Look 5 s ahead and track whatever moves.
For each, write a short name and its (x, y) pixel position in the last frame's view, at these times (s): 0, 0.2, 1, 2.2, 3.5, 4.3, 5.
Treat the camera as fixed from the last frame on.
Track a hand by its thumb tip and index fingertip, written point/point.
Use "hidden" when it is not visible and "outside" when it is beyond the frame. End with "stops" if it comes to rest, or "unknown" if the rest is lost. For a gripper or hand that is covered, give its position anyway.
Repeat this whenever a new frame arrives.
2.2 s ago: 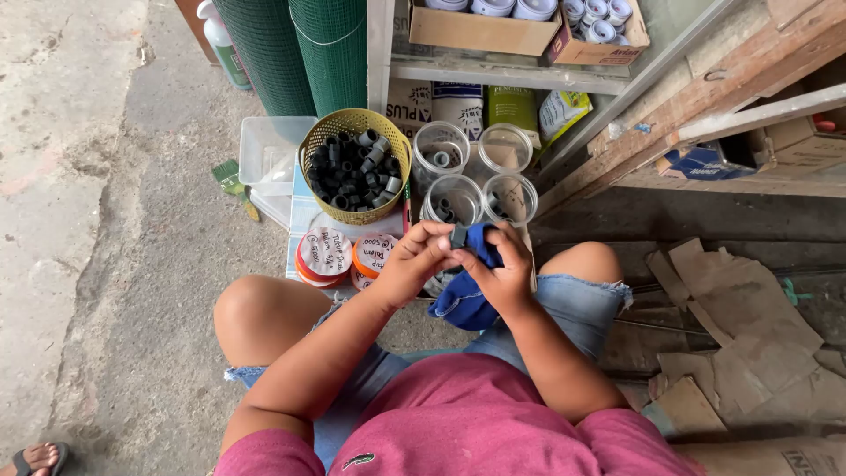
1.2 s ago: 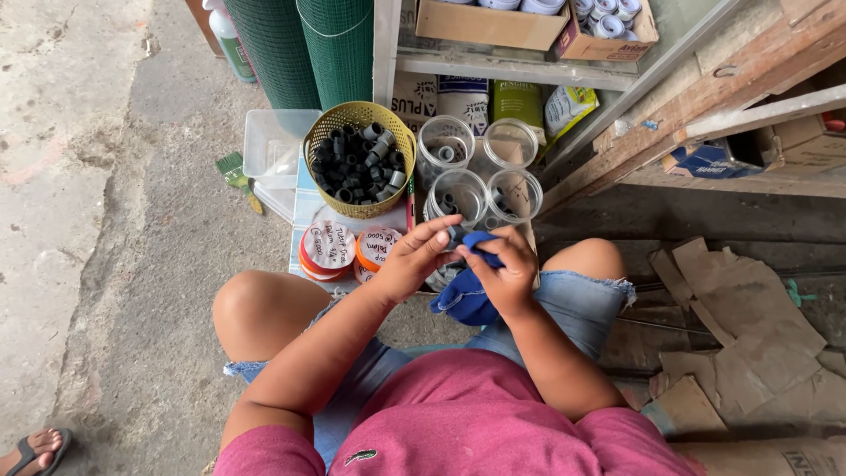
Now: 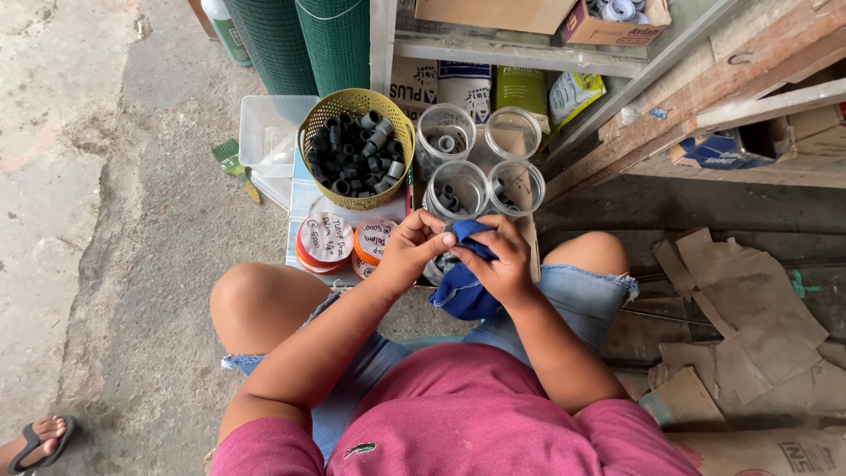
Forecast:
blue cloth: (465, 280) (468, 282) (466, 282) (463, 285) (492, 282) (483, 282) (474, 282)
small gray PVC pipe fitting: (451, 233) (457, 231) (464, 233) (447, 225) (493, 219) (491, 218) (470, 220)
left hand: (450, 238)/(447, 227) (453, 234)/(457, 220) (455, 232)/(459, 226) (438, 210)/(446, 221) (538, 280)/(592, 301) (487, 249)/(492, 212) (466, 226)/(465, 207)
right hand: (451, 245)/(467, 239) (468, 236)/(479, 240) (460, 244)/(482, 241) (457, 241)/(469, 242) (507, 231)/(503, 230) (503, 238)/(503, 228) (478, 242)/(485, 227)

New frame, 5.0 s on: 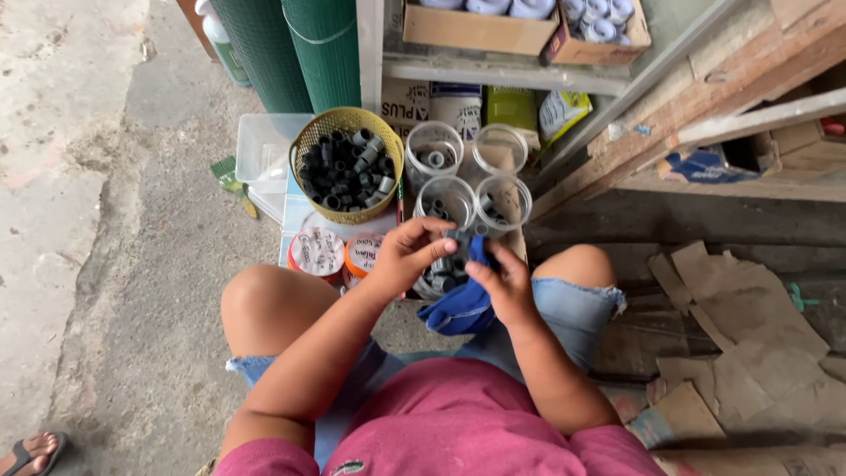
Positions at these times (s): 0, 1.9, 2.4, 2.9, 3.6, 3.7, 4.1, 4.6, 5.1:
blue cloth: (463, 301) (460, 302) (460, 304) (464, 308) (449, 306) (450, 306) (459, 304) (457, 305) (439, 304)
small gray PVC pipe fitting: (459, 241) (470, 245) (472, 246) (463, 249) (451, 252) (453, 254) (438, 252) (435, 246) (430, 241)
left hand: (454, 247)/(453, 228) (218, 330)/(197, 353) unknown
right hand: (467, 262)/(473, 247) (478, 254)/(483, 251) (479, 254)/(485, 252) (480, 254)/(487, 249) (452, 259)/(461, 252) (453, 262)/(462, 255) (477, 256)/(481, 248) (468, 257)/(473, 249) (434, 263)/(437, 255)

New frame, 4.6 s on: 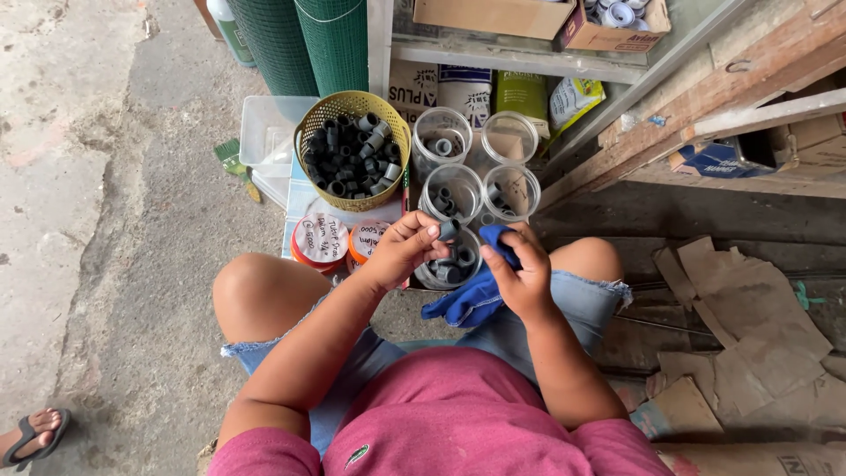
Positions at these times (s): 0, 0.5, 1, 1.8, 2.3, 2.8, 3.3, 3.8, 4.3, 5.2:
blue cloth: (472, 291) (453, 289) (460, 288) (458, 291) stops
left hand: (435, 229)/(439, 230) (437, 230)/(448, 210) (442, 235)/(437, 226) (448, 241)/(449, 240) (439, 227)/(442, 233) (437, 223)/(442, 232) (446, 233)/(443, 220) (440, 230)/(445, 216) (450, 239)/(455, 215) (446, 236)/(459, 223)
right hand: (485, 243)/(489, 235) (449, 248)/(452, 240) (456, 241)/(468, 231) (453, 244)/(466, 244) (458, 243)/(467, 248) (453, 247)/(460, 245) (460, 248)/(469, 250) (461, 246)/(471, 248) (464, 240)/(473, 241) (462, 251)/(461, 249)

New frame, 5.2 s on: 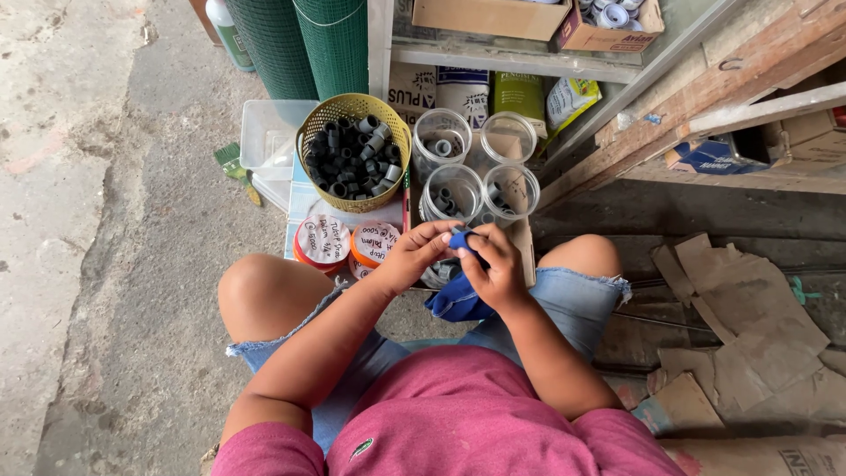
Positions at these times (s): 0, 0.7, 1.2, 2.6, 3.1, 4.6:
left hand: (448, 233)/(460, 220) (440, 239)/(456, 222) (440, 233)/(454, 224) (444, 229)/(450, 217) (451, 241)/(445, 221) (446, 231)/(439, 222)
right hand: (465, 246)/(464, 244) (485, 237)/(488, 222) (456, 249)/(459, 242) (472, 227)/(474, 224) (456, 241)/(457, 237) (458, 240)/(456, 236)

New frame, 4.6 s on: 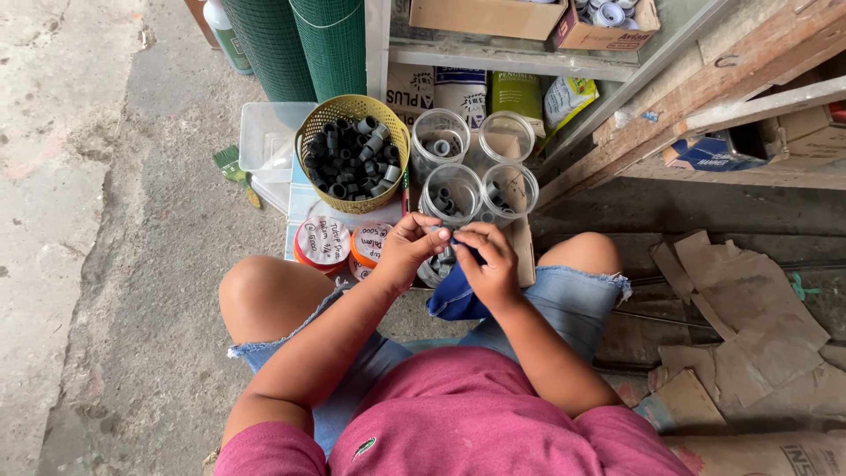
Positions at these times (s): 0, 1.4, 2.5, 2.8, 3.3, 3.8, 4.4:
left hand: (446, 232)/(439, 223) (457, 256)/(447, 235) (459, 245)/(448, 227) (458, 249)/(448, 228) (460, 265)/(452, 246) (456, 249)/(445, 231) (450, 243)/(444, 225)

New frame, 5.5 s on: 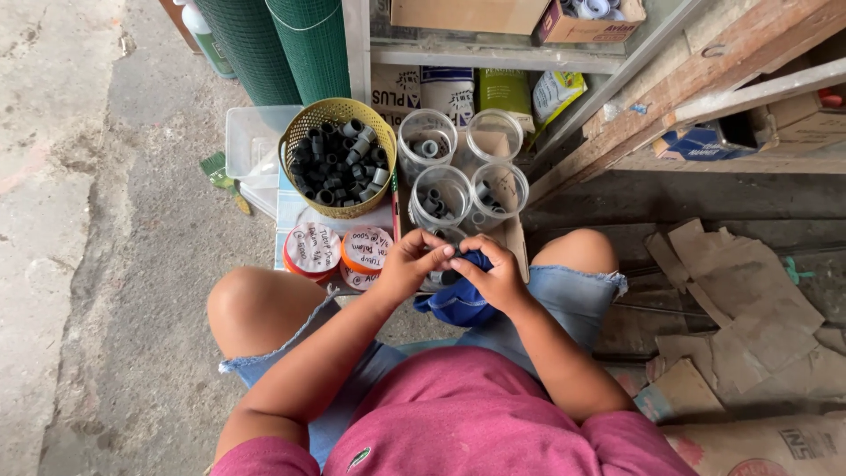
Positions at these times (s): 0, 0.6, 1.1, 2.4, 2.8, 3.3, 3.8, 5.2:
blue cloth: (460, 294) (520, 234) (519, 237) (491, 260) (485, 266) (466, 258) (469, 269) (463, 268)
small gray PVC pipe fitting: (452, 251) (530, 152) hidden hidden hidden hidden hidden hidden
small gray PVC pipe fitting: hidden hidden hidden hidden (420, 215) (428, 247) (432, 252) (437, 244)
left hand: (450, 251)/(443, 248) (453, 257)/(450, 248) (452, 255)/(447, 242) (376, 164)/(371, 150) (434, 229)/(426, 206) (443, 257)/(435, 236) (442, 260)/(435, 245) (446, 251)/(438, 235)
right hand: (452, 259)/(461, 248) (538, 149)/(542, 149) (546, 167)/(543, 168) (495, 242)/(477, 239) (487, 247)/(482, 235) (446, 239)/(446, 228) (450, 249)/(450, 241) (454, 255)/(446, 237)

